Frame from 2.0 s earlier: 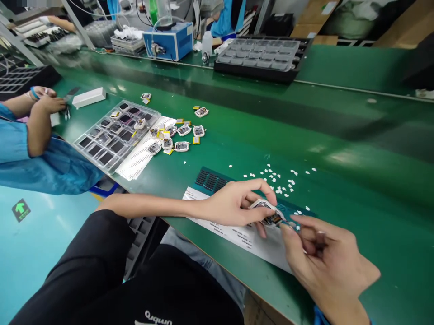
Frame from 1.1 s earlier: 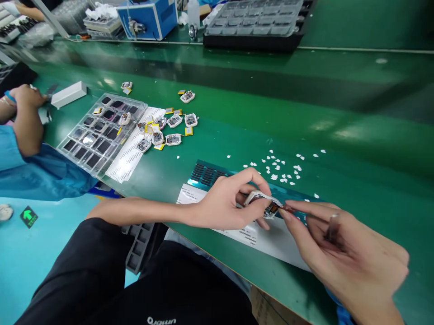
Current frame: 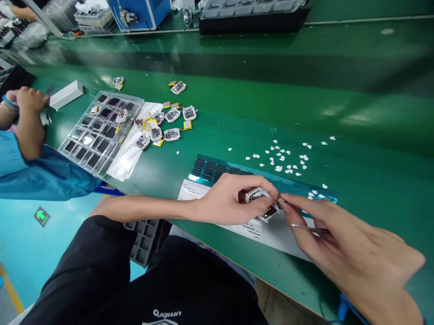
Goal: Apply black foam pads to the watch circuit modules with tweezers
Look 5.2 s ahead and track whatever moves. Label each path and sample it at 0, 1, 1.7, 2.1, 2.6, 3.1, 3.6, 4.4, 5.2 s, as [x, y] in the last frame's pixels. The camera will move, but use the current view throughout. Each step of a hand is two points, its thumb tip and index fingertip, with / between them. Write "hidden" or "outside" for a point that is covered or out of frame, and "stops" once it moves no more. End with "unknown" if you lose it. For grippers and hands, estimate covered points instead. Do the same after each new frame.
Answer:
metal tweezers: [313, 229] [311, 220] [289, 231] [289, 235] [310, 210] [326, 210] [342, 205] [331, 204] [337, 199]
white watch circuit module with yellow battery: [263, 204] [261, 203] [261, 203] [261, 205] [267, 208] [270, 210] [264, 198] [262, 197] [274, 207]
left hand: [275, 201]/[273, 203] [272, 201]/[274, 203] [269, 207]/[267, 193] [271, 206]/[261, 200] [274, 210]/[266, 205] [281, 216]/[269, 206] [272, 199]/[261, 192] [266, 197]/[264, 192] [271, 218]/[290, 200]
right hand: [287, 201]/[303, 186] [292, 198]/[302, 180] [283, 210]/[280, 195] [283, 213]/[278, 193] [279, 204]/[274, 207] [280, 201]/[275, 202] [324, 190]/[316, 227] [297, 204]/[290, 224] [313, 191]/[299, 212]

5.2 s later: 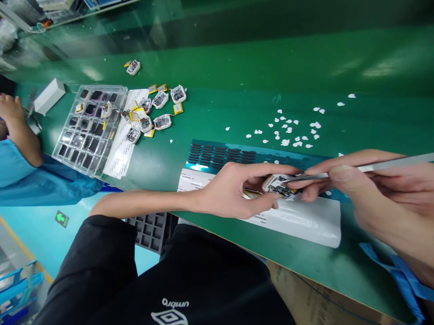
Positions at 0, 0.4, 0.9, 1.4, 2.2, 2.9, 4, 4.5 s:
metal tweezers: [359, 169] [360, 168] [360, 172] [378, 157] [340, 201] hidden [311, 229] [315, 217]
white watch circuit module with yellow battery: [281, 187] [281, 187] [279, 188] [282, 162] [262, 188] [265, 143] [263, 146] [261, 144]
left hand: [278, 199]/[299, 176] [278, 200]/[300, 177] [278, 194]/[297, 178] [281, 161]/[300, 152] [256, 186]/[261, 183] [274, 140]/[262, 143] [287, 151]/[247, 153] [283, 153]/[255, 141]
right hand: [327, 163]/[310, 190] [320, 161]/[305, 186] [317, 168]/[304, 190] [349, 154]/[318, 149] [300, 178]/[284, 171] unknown

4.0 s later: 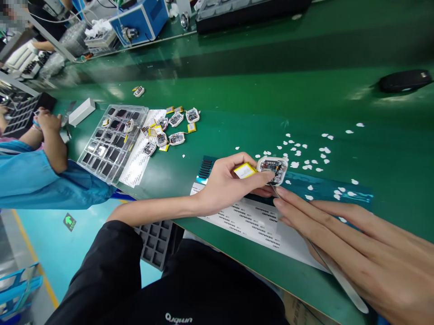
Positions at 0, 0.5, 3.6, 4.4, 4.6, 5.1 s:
metal tweezers: [322, 255] [326, 243] [293, 201] [273, 203] [270, 208] [289, 209]
white watch circuit module with yellow battery: [272, 170] [266, 168] [181, 103] stops
white watch circuit module with yellow battery: [193, 116] [193, 116] [239, 180] [238, 178] [239, 180] [244, 188]
left hand: [295, 176]/[257, 174] [291, 178]/[265, 163] [251, 166]/[254, 165] [250, 177]/[249, 170] [249, 181]/[248, 175] [252, 189]/[264, 187]
right hand: [314, 239]/[284, 207] [310, 228]/[293, 203] [277, 181]/[271, 157] [269, 183]/[252, 166] [264, 187]/[249, 169] [273, 184]/[260, 181]

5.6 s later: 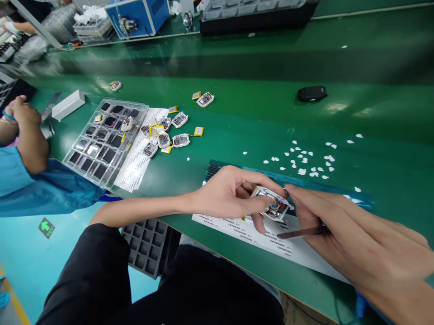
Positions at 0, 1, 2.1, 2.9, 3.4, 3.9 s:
metal tweezers: [312, 231] [291, 236] [375, 265] [368, 265] [360, 248] [350, 229]
white watch circuit module with yellow battery: [273, 204] [270, 203] [279, 243] [280, 234] [284, 211] [286, 214]
left hand: [276, 206]/[288, 205] [276, 210]/[275, 202] [293, 252]/[287, 247] [254, 224]/[275, 235] [286, 215]/[297, 208] [287, 233]/[300, 199]
right hand: [312, 200]/[299, 180] [286, 216]/[288, 190] [347, 235]/[313, 241] [348, 251]/[326, 256] unknown

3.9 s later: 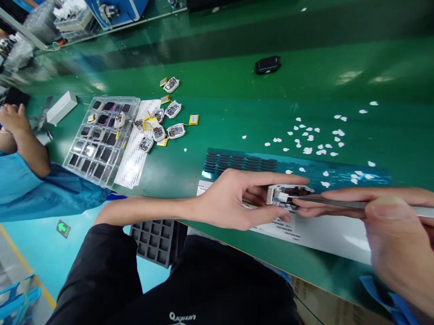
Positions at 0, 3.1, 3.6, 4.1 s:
metal tweezers: [363, 207] [365, 215] [355, 217] [345, 219]
white watch circuit module with yellow battery: [290, 197] [270, 148] [291, 173] [261, 151]
left hand: [291, 217]/[305, 180] [282, 153]/[261, 154] [303, 182]/[285, 172] [283, 153]/[248, 158]
right hand: [354, 198]/[320, 210] [334, 213]/[319, 183] unknown

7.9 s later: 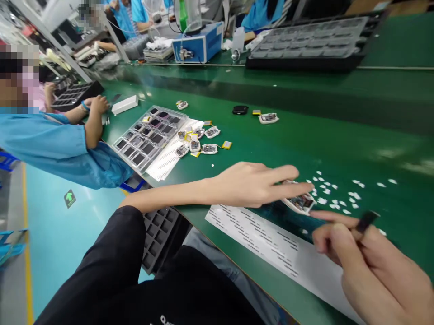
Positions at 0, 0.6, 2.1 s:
metal tweezers: hidden [357, 225] [370, 275]
white watch circuit module with yellow battery: [298, 200] [319, 207] [291, 243]
left hand: [273, 178]/[303, 185] [294, 209]/[325, 207] [292, 258]/[279, 250]

